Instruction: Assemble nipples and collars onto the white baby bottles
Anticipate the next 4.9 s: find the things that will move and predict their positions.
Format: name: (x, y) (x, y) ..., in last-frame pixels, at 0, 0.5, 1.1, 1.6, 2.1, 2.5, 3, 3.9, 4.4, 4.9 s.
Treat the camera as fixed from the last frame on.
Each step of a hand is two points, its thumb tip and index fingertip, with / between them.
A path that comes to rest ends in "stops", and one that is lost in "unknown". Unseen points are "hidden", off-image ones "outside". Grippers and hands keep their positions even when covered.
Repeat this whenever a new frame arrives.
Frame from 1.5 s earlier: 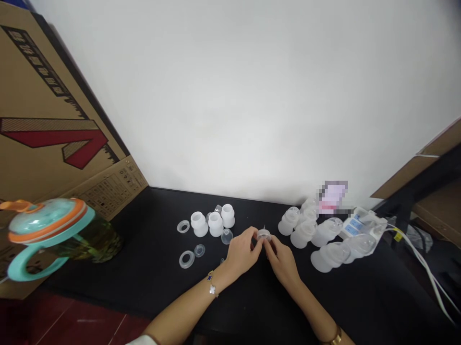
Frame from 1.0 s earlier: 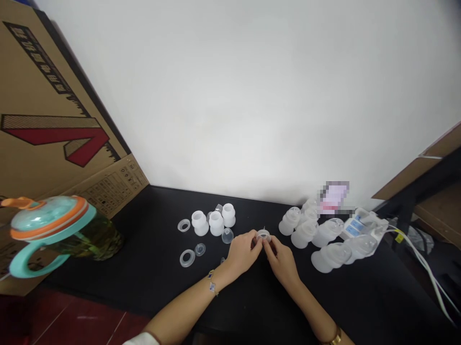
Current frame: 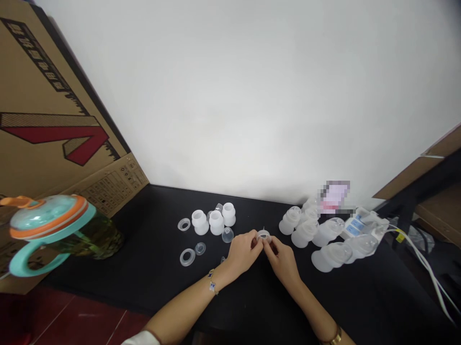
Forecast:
left hand: (260, 239)/(257, 247) (260, 239)/(257, 247) (261, 239)/(257, 248) (261, 239)/(257, 248) (259, 238)/(256, 247) (259, 238)/(256, 246) (261, 240)/(258, 247) (261, 240)/(258, 246) (262, 238)/(264, 237) (261, 240)/(264, 238)
right hand: (264, 240)/(268, 252) (263, 239)/(268, 253) (263, 240)/(268, 253) (264, 240)/(266, 253) (263, 240)/(262, 250) (265, 240)/(260, 234) (266, 239)/(260, 233) (266, 239)/(261, 235) (266, 239)/(265, 240) (265, 239)/(265, 240)

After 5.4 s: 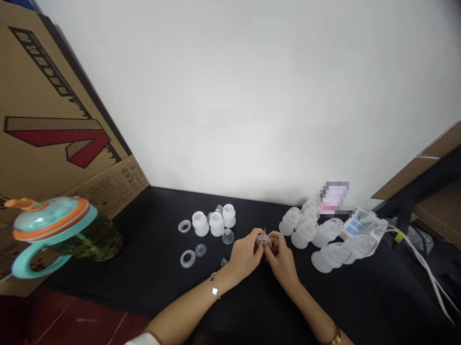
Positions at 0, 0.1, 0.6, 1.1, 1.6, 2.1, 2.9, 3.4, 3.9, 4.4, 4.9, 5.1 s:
left hand: (261, 242)/(265, 236) (261, 241)/(264, 236) (262, 240)/(265, 238) (264, 241)/(263, 242) (262, 237)/(263, 235) (267, 244)/(271, 232) (252, 232)/(261, 232) (256, 236)/(261, 238) (255, 236)/(260, 238) (253, 231)/(260, 234) (256, 229)/(264, 236) (257, 229)/(260, 228)
right hand: (264, 241)/(267, 239) (264, 241)/(267, 240) (267, 241)/(264, 238) (266, 241)/(263, 241) (265, 239)/(266, 232) (275, 231)/(268, 228) (269, 236)/(264, 231) (266, 240)/(263, 236) (267, 240)/(263, 235) (266, 242)/(264, 230) (273, 231)/(265, 239) (274, 231)/(266, 238)

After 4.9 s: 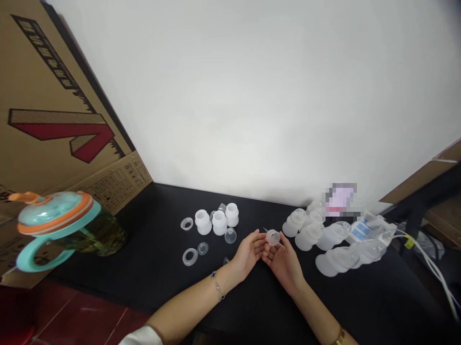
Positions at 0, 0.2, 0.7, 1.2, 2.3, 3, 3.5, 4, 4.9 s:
white baby bottle: (232, 215) (232, 215) (236, 214) (239, 214) (251, 231) (253, 227) (249, 223) (252, 225) (255, 230)
left hand: (259, 230)/(267, 237) (261, 229)/(263, 229) (245, 217)/(242, 203) (242, 216)/(245, 207) (253, 219)/(249, 207) (255, 221)/(254, 213) (245, 213)/(256, 216) (246, 215)/(257, 219) (252, 220)/(260, 223)
right hand: (277, 232)/(269, 240) (278, 232)/(270, 239) (282, 232)/(272, 236) (279, 234)/(271, 233) (272, 237)/(266, 234) (273, 237)/(267, 233) (278, 236)/(274, 230) stops

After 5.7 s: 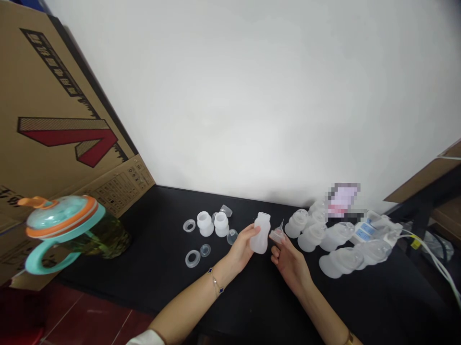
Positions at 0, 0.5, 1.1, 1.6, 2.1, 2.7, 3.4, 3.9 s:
clear nipple with translucent collar: (277, 235) (276, 235) (283, 231) (282, 232) (282, 233) (287, 245) (288, 232) (285, 234)
left hand: (260, 226)/(263, 226) (262, 228)/(261, 224) (269, 246)/(262, 227) (266, 242)/(267, 227) (262, 240)/(269, 228) (256, 233)/(263, 224) (260, 236)/(267, 227) (265, 239)/(268, 228)
right hand: (281, 237)/(277, 232) (283, 235)/(277, 233) (282, 238)/(286, 229) (281, 238)/(283, 228) (282, 238)/(283, 229) (294, 239)/(286, 234) (293, 237)/(289, 227) (284, 240)/(289, 233)

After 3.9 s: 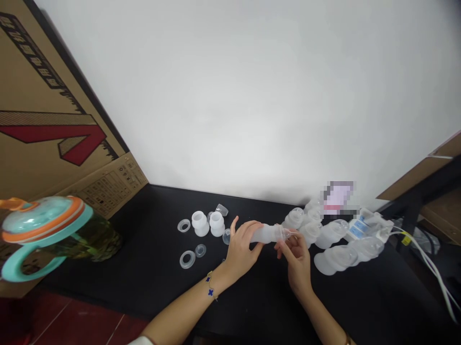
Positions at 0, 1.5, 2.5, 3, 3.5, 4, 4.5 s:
right hand: (279, 239)/(285, 232) (284, 235)/(284, 236) (284, 236)/(283, 233) (283, 237)/(283, 228) (291, 236)/(292, 224) (285, 238)/(285, 230) (290, 236)/(290, 225)

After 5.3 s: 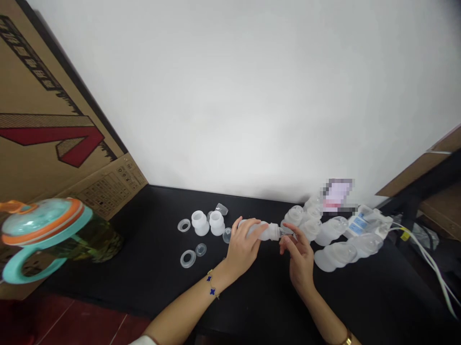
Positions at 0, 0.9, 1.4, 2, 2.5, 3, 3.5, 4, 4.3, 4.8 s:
left hand: (256, 234)/(268, 225) (257, 234)/(268, 225) (256, 234)/(268, 226) (257, 234)/(268, 226) (257, 234)/(268, 226) (257, 235)/(268, 226) (265, 243)/(270, 229) (268, 248)/(269, 230) (268, 247)/(268, 229) (256, 236)/(268, 227)

